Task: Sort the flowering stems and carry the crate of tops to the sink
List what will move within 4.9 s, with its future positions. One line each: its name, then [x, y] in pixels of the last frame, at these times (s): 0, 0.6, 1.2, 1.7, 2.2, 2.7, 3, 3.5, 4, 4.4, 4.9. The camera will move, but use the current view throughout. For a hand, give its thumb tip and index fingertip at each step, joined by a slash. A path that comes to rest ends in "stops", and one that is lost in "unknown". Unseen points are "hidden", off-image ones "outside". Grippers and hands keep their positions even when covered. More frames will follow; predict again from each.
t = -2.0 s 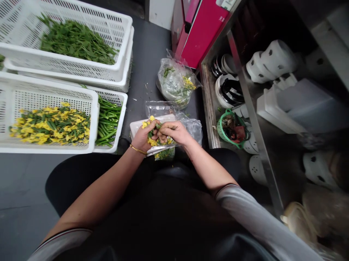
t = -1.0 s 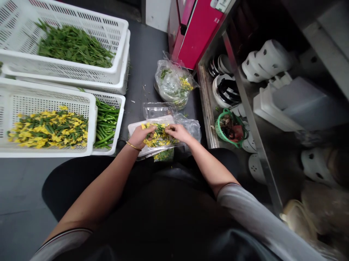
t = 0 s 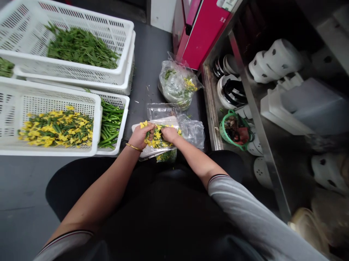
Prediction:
bunch of yellow flowering stems: [147, 132] [155, 138] [143, 131] [157, 139] [156, 141] [155, 140] [156, 142] [98, 121] hidden hidden hidden
left hand: [157, 125]/[155, 127] [167, 131]/[163, 133] [150, 120]/[151, 121] [168, 135]/[164, 135] [168, 136]/[165, 132] [167, 134]/[165, 131] [167, 133]/[166, 132] [126, 117]/[123, 114] unknown
right hand: [162, 136]/[162, 132] [161, 134]/[163, 132] [164, 136]/[165, 136] [168, 131]/[170, 133] [172, 131]/[172, 132] [169, 133]/[171, 136] [169, 135]/[170, 137] [183, 130]/[181, 129] [171, 133]/[172, 132] [167, 143]/[169, 144] [171, 144]/[172, 148]

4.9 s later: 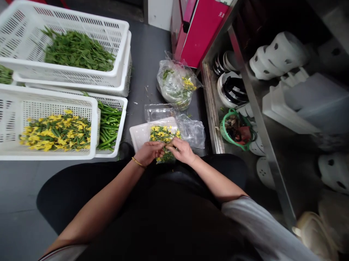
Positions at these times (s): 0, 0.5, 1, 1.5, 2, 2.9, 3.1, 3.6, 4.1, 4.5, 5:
bunch of yellow flowering stems: [162, 148] [151, 138] [162, 140] [150, 138] [159, 141] [147, 139] [154, 137] [152, 137] [144, 136] [152, 142] [156, 143]
left hand: [165, 147]/[165, 147] [156, 133]/[156, 136] [169, 142]/[168, 140] [153, 132]/[154, 131] [166, 142]/[163, 142] [153, 133]/[154, 135] [161, 136]/[159, 136] [162, 138]/[161, 139] [143, 128]/[146, 128] [157, 134]/[158, 133] [164, 145]/[165, 146]
right hand: [167, 148]/[168, 151] [170, 133]/[171, 134] [167, 143]/[170, 145] [165, 131]/[166, 129] [166, 136]/[166, 136] [164, 137]/[164, 137] [162, 137]/[164, 139] [158, 131]/[165, 138] [172, 136]/[174, 134] [169, 137]/[170, 138] [167, 143]/[168, 145]

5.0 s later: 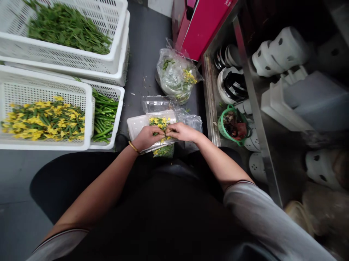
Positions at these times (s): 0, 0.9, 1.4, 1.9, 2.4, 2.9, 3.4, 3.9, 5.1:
bunch of yellow flowering stems: [156, 134] [147, 131] [150, 134] [154, 129] [144, 127] [148, 131] [152, 132] [153, 134] [157, 133]
left hand: [165, 137]/[165, 138] [154, 121]/[151, 124] [160, 127]/[156, 128] [162, 131]/[159, 131] [148, 116]/[147, 120] [155, 122]/[153, 124] [157, 120]/[158, 126] [162, 130]/[160, 129] [165, 134]/[160, 136]
right hand: [167, 135]/[169, 137] [168, 132]/[167, 132] [167, 131]/[167, 131] [159, 126]/[161, 125] [165, 134]/[165, 132] [163, 135]/[161, 134] [161, 129]/[160, 127] [162, 127]/[169, 130] [166, 129]/[166, 130]

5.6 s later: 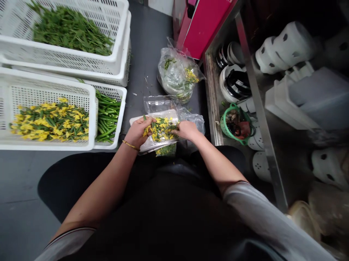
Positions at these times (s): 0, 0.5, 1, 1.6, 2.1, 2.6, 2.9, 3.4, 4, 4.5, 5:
bunch of yellow flowering stems: [147, 130] [149, 129] [153, 130] [149, 129] [146, 129] [154, 132] [155, 133] [153, 136] [145, 129] [153, 131] [153, 132]
left hand: [153, 117]/[153, 121] [160, 124]/[154, 126] [164, 126]/[159, 129] [159, 121]/[156, 125] [151, 118]/[149, 122] [165, 129]/[160, 132] [165, 133]/[161, 134] [165, 139]/[161, 140] [152, 128]/[155, 125] [162, 123]/[160, 129] [165, 128]/[161, 132]
right hand: [168, 131]/[173, 132] [168, 136]/[170, 136] [173, 132]/[172, 129] [162, 133]/[162, 134] [162, 137]/[159, 134] [164, 128]/[164, 127] [165, 129]/[169, 130] [163, 129]/[168, 136] [163, 135]/[162, 133] [166, 132]/[166, 132] [163, 124]/[164, 125]

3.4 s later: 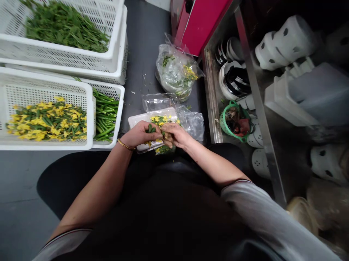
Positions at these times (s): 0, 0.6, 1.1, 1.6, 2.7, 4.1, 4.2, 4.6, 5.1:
bunch of yellow flowering stems: [152, 134] [144, 128] [152, 129] [152, 130] hidden hidden hidden hidden hidden
bunch of yellow flowering stems: hidden hidden hidden hidden hidden hidden hidden [160, 132] [160, 144]
left hand: [165, 137]/[160, 138] [151, 126]/[154, 123] [161, 122]/[159, 128] [165, 126]/[160, 130] unknown
right hand: [162, 127]/[168, 134] [162, 133]/[161, 132] [165, 131]/[166, 130] [162, 123]/[163, 123] [163, 130]/[166, 128] [167, 126]/[168, 127] [167, 127]/[168, 129] [166, 128]/[167, 129] [167, 133]/[169, 134]

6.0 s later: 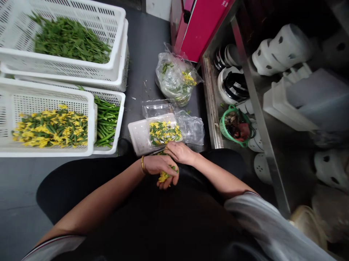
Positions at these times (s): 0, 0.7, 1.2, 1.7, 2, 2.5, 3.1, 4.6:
bunch of yellow flowering stems: [165, 175] [146, 134] [155, 135] [147, 135] [145, 132] [153, 135] [144, 135] [146, 135]
left hand: [177, 171]/[175, 181] [153, 124]/[153, 129] [165, 135]/[161, 138] [155, 127]/[154, 130] [154, 125]/[151, 127] [163, 136]/[161, 137] [148, 125]/[153, 125] [155, 125]/[156, 124]
right hand: [166, 150]/[169, 152] [166, 126]/[165, 124] [168, 134]/[165, 131] [172, 136]/[171, 135] [165, 129]/[166, 129] [163, 132]/[165, 134] [176, 130]/[173, 128] [163, 134]/[163, 131]

